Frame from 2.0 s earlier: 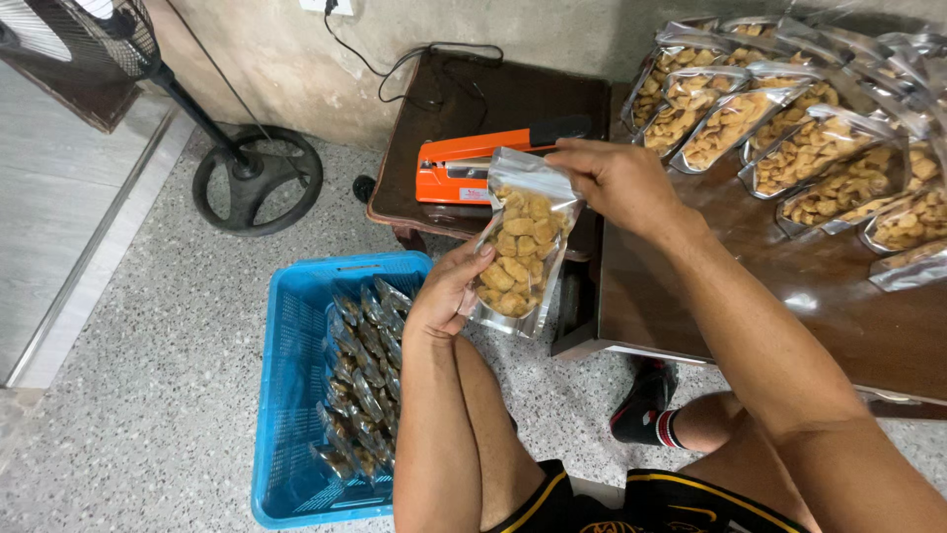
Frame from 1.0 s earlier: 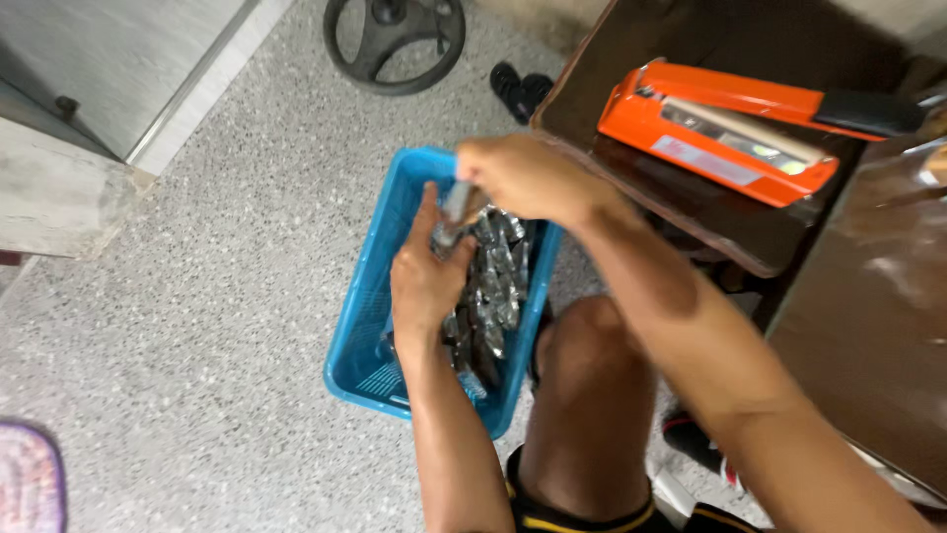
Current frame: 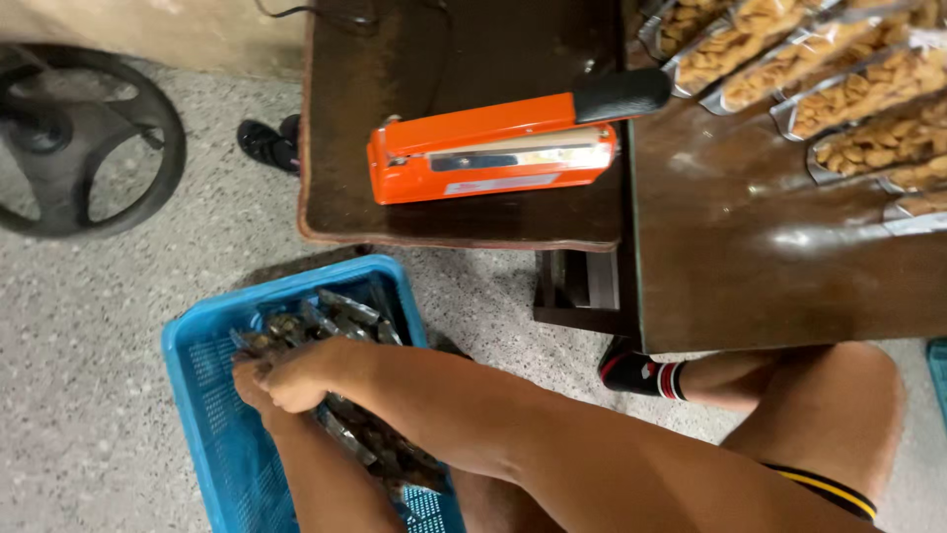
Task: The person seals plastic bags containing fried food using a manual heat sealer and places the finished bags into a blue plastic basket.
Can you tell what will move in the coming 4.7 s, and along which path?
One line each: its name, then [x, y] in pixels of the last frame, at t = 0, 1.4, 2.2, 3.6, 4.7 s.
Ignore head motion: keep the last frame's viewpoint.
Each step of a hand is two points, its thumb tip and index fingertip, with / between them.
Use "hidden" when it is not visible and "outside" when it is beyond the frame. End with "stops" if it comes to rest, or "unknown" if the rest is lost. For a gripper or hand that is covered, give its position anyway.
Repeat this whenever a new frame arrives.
orange heat sealer: [496, 151] [496, 151] [496, 151] [540, 149] [549, 152]
clear bag of fried snacks: hidden hidden [872, 249] [573, 223] [576, 234]
left hand: [251, 372]/[247, 382] outside [819, 267]/[799, 186] [562, 199]/[571, 196] [569, 210]/[576, 205]
right hand: [282, 397]/[262, 378] outside outside [690, 162]/[671, 89] [696, 156]/[675, 84]

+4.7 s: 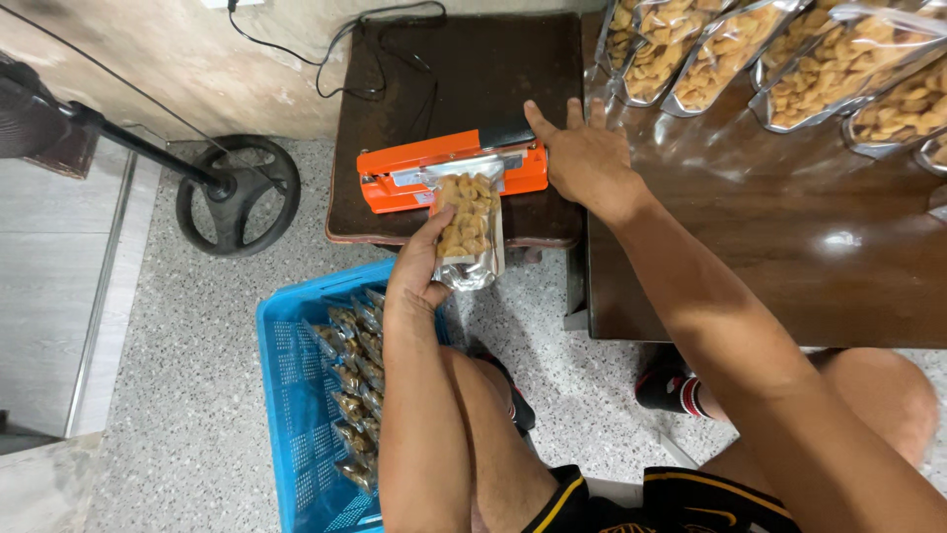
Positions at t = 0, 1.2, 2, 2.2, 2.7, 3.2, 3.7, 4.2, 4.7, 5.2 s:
clear bag of fried snacks: [468, 227] [516, 227] [285, 378] [269, 396] [305, 368] hidden hidden hidden hidden hidden
left hand: [449, 208]/[471, 205] [501, 237]/[510, 193] [282, 373]/[241, 354] [259, 392]/[241, 391] [305, 371]/[284, 368] [308, 351]/[298, 351] [294, 301]/[266, 304] [718, 170]/[729, 142] outside outside
right hand: [559, 153]/[529, 101] [556, 158]/[547, 138] [305, 348]/[284, 351] [287, 374]/[255, 388] [315, 371]/[290, 366] [300, 394]/[299, 387] [245, 368]/[213, 341] [761, 189]/[737, 152] outside outside

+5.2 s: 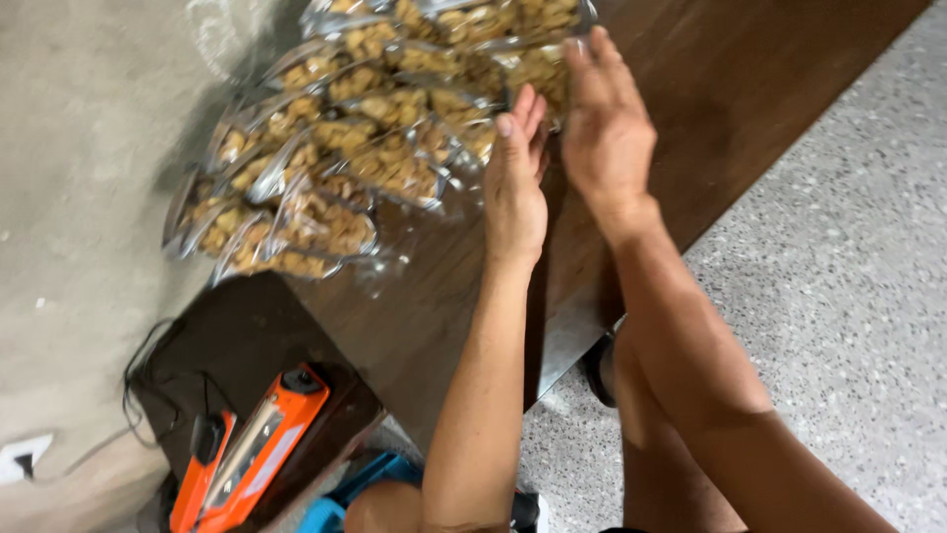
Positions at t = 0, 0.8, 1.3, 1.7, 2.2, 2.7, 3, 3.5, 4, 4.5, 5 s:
orange heat sealer: [249, 452] [249, 452] [249, 424] [261, 415] [264, 411] [264, 412] [264, 411] [249, 424] stops
clear bag of fried snacks: [559, 74] [412, 330] [347, 396] [348, 398] [347, 401] [345, 401] [345, 399] [367, 392] [369, 376] [361, 347] outside
left hand: [497, 127]/[523, 89] [325, 434]/[334, 379] [252, 470]/[277, 440] [250, 467]/[273, 439] [246, 472]/[271, 446] [244, 472]/[268, 447] [244, 472]/[269, 445] [269, 494]/[289, 462] outside/[269, 482] outside/[240, 503] outside
right hand: [577, 91]/[577, 40] [281, 347]/[251, 317] [272, 382]/[210, 374] [297, 371]/[242, 361] [303, 364]/[248, 358] [299, 366]/[247, 357] [301, 367]/[245, 357] [285, 376]/[221, 369] [256, 441]/[209, 438] [219, 489]/[179, 468] outside

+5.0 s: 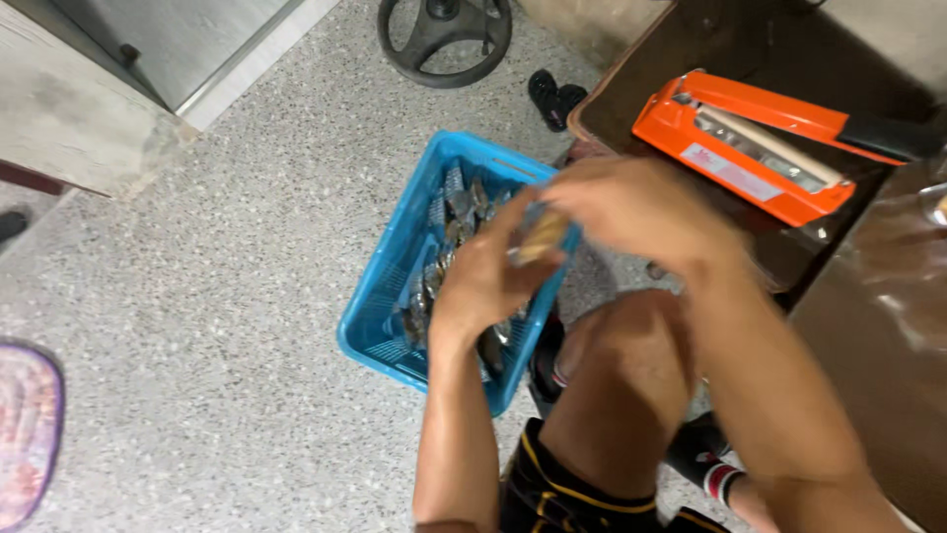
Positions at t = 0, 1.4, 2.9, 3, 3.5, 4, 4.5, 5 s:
orange heat sealer: [747, 145] [747, 145] [747, 145] [747, 145] [773, 114] [757, 115] stops
clear bag of fried snacks: hidden hidden outside outside [784, 199] [758, 169] stops
left hand: [561, 259]/[533, 185] [410, 232]/[401, 227] outside outside [804, 173]/[805, 185] [776, 135]/[790, 142] [771, 132]/[776, 145] [766, 131]/[770, 143]
right hand: [578, 216]/[551, 198] [400, 247]/[389, 236] outside outside [931, 157]/outside [917, 178]/[929, 99] [906, 180]/[916, 106] [909, 180]/[907, 107]

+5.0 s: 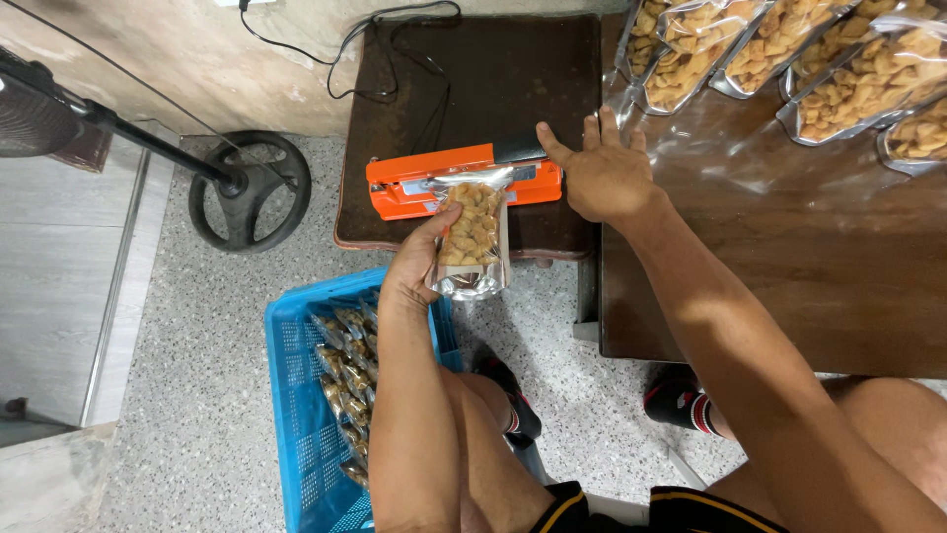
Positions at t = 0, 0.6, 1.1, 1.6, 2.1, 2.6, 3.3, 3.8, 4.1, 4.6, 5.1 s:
orange heat sealer: [463, 178] [466, 179] [459, 177] [459, 177] [459, 177] [459, 177] [459, 177] [459, 177] [459, 177] [459, 177] [482, 169]
clear bag of fried snacks: [472, 231] [479, 236] [534, 264] [460, 320] [282, 473] [334, 431] hidden hidden hidden hidden hidden
clear bag of fried snacks: [691, 53] [691, 53] [691, 53] [691, 53] [691, 53] [691, 53] [691, 53] [691, 53] [673, 47] [688, 125] [552, 243]
left hand: [455, 206]/[476, 203] [466, 215]/[483, 203] [519, 254]/[545, 248] [456, 351]/[434, 278] [286, 466]/[270, 455] [325, 431]/[309, 432] [313, 405]/[313, 405] [427, 247]/[412, 216] [555, 203]/[554, 188] [617, 206]/[591, 156] [540, 233]/[555, 229]
right hand: [583, 175]/[543, 125] [591, 179]/[544, 123] [582, 189]/[572, 134] [483, 253]/[474, 233] [292, 469]/[274, 474] [368, 437]/[342, 440] [356, 425]/[328, 408] [459, 263]/[435, 223] [664, 90]/[651, 45] [726, 81]/[722, 73] [595, 138]/[573, 76]

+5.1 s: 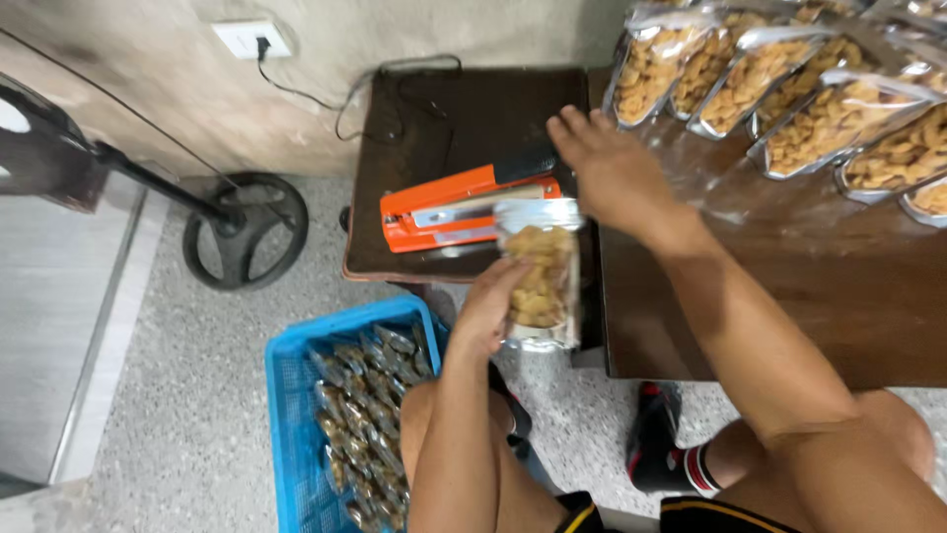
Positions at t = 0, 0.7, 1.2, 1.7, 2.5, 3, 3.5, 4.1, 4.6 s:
clear bag of fried snacks: [539, 275] [487, 269] [484, 273] [488, 269] [477, 336] [334, 454] [331, 482] hidden hidden
left hand: [527, 265]/[541, 261] [471, 242]/[493, 245] [469, 243]/[488, 246] [476, 249]/[495, 252] [454, 384]/[437, 330] [313, 473]/[285, 452] [327, 495]/[309, 491] [309, 461]/[309, 461] [473, 300]/[469, 283]
right hand: [575, 177]/[552, 122] [573, 201]/[548, 156] [571, 202]/[543, 162] [581, 205]/[542, 150] [469, 297]/[453, 287] [320, 477]/[295, 479] [347, 516]/[313, 517] [333, 485]/[300, 466] [447, 321]/[430, 290]

